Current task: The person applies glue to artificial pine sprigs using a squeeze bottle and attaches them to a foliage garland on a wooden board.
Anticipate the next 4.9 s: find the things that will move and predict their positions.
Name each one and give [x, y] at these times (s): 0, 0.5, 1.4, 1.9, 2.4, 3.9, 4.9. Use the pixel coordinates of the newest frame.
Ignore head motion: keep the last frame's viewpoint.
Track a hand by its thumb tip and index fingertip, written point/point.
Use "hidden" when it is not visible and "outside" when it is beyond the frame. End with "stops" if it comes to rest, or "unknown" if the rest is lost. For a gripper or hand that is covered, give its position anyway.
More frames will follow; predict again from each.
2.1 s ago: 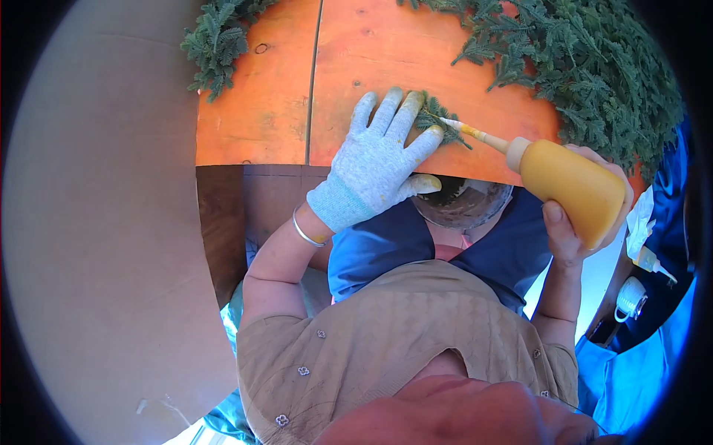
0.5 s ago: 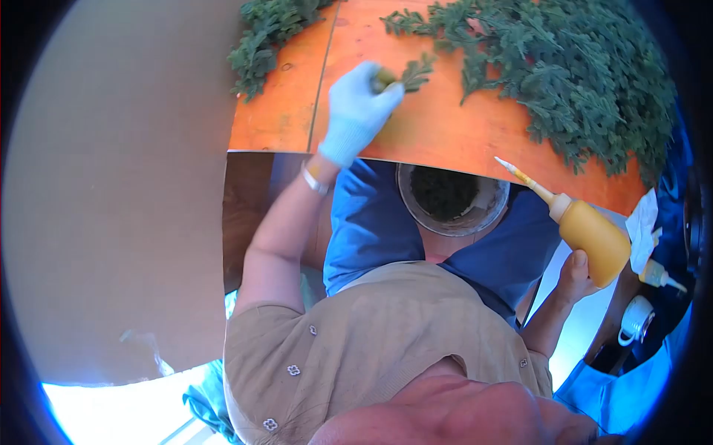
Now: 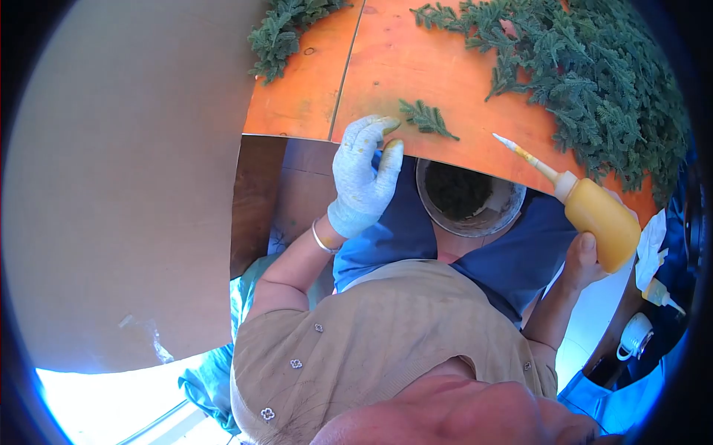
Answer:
yellow glue squeeze bottle: [598, 220] [544, 162] [545, 179] [585, 211] [607, 262] [560, 161] [484, 116]
green pine sprig: [427, 119] [429, 117] [428, 114] [438, 128] hidden hidden hidden
green pine sprig: [505, 76] [505, 76] [505, 76] [505, 76] [505, 76] [396, 85] [397, 86]
left hand: [402, 146]/[390, 117] [432, 165]/[430, 126] [435, 152]/[427, 125] [427, 153]/[426, 141] [506, 88]/[485, 64] [386, 120]/[390, 89] [387, 118]/[390, 90]
right hand: [586, 236]/[616, 200] [521, 181]/[576, 139] [519, 196]/[577, 154] [568, 221]/[613, 192] [594, 270]/[625, 251] [539, 181]/[579, 137] [459, 137]/[514, 83]

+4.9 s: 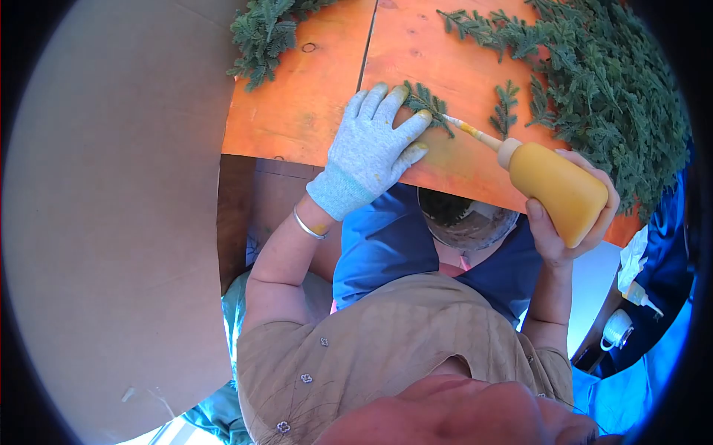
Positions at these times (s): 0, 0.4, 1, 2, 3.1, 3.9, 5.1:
yellow glue squeeze bottle: [555, 189] [570, 220] [609, 295] [610, 245] [585, 221] [591, 240] [598, 330]
green pine sprig: [505, 108] [505, 108] [505, 108] [478, 140] [478, 138] [477, 140] hidden
left hand: [419, 149]/[427, 115] [417, 128]/[425, 114] [487, 174]/[518, 162] [470, 170]/[486, 152] [464, 180]/[476, 149] [459, 167]/[478, 151] [449, 231]/[455, 227]
right hand: [523, 202]/[591, 165] [544, 233]/[603, 198] [597, 309]/[623, 280] [599, 263]/[621, 219] [559, 234]/[614, 202] [567, 249]/[617, 220] [597, 343]/[608, 314]

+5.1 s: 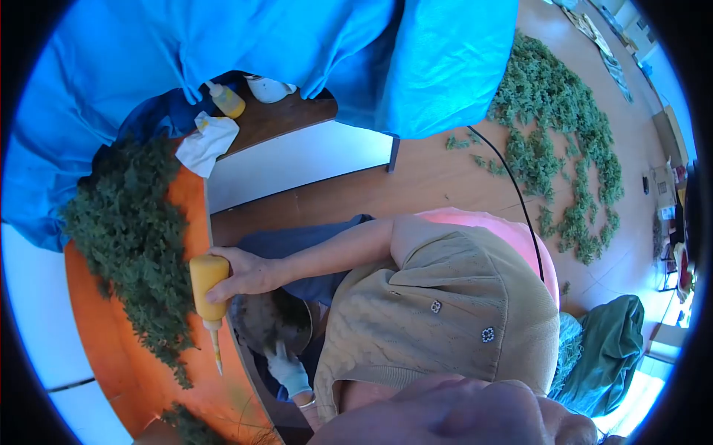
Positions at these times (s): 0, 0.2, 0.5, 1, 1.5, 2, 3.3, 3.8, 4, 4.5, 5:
yellow glue squeeze bottle: [209, 287] [204, 280] [202, 243] [197, 243] [194, 269] [192, 271] [185, 331] [194, 363] [196, 370] [203, 375] [209, 360]
green pine sprig: [184, 367] [184, 367] [184, 367] [205, 372] [231, 377] [229, 370] [230, 355] stops
left hand: [286, 350]/[282, 346] [262, 367]/[254, 360] [201, 392]/[192, 391] [209, 396]/[200, 394] [243, 390]/[224, 389] [233, 396]/[227, 396] [245, 377]/[223, 375] [244, 377]/[225, 374] [242, 376]/[224, 375] [239, 376]/[225, 375] [235, 375]/[225, 376]
right hand: [209, 296]/[200, 273] [206, 286]/[198, 273] [203, 234]/[194, 239] [195, 238]/[190, 238] [194, 268]/[186, 261] [191, 270]/[184, 263] [196, 347]/[169, 312] [212, 371]/[172, 352] [215, 378]/[177, 361] [221, 378]/[182, 370] [226, 368]/[187, 348]

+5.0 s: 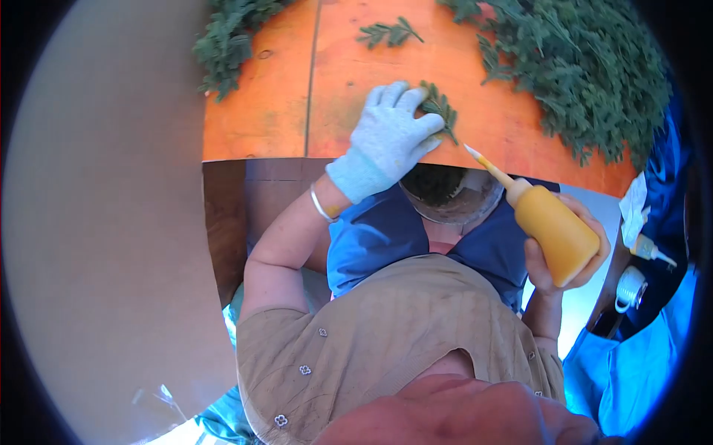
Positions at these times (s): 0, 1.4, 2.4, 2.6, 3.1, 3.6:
yellow glue squeeze bottle: [554, 231] [609, 236] [531, 136] [539, 143] [553, 175] [606, 208]
green pine sprig: [390, 33] [409, 110] [410, 108] [408, 108] [408, 109] [434, 161]
left hand: [431, 141]/[436, 123] [404, 137]/[415, 119] [416, 165]/[413, 118] [417, 164]/[409, 118] [405, 145]/[409, 117] [423, 181]/[432, 177]
right hand: [525, 241]/[588, 211] [600, 252]/[625, 215] [509, 155]/[559, 105] [517, 160]/[568, 112] [530, 191]/[583, 147] [612, 223]/[612, 192]

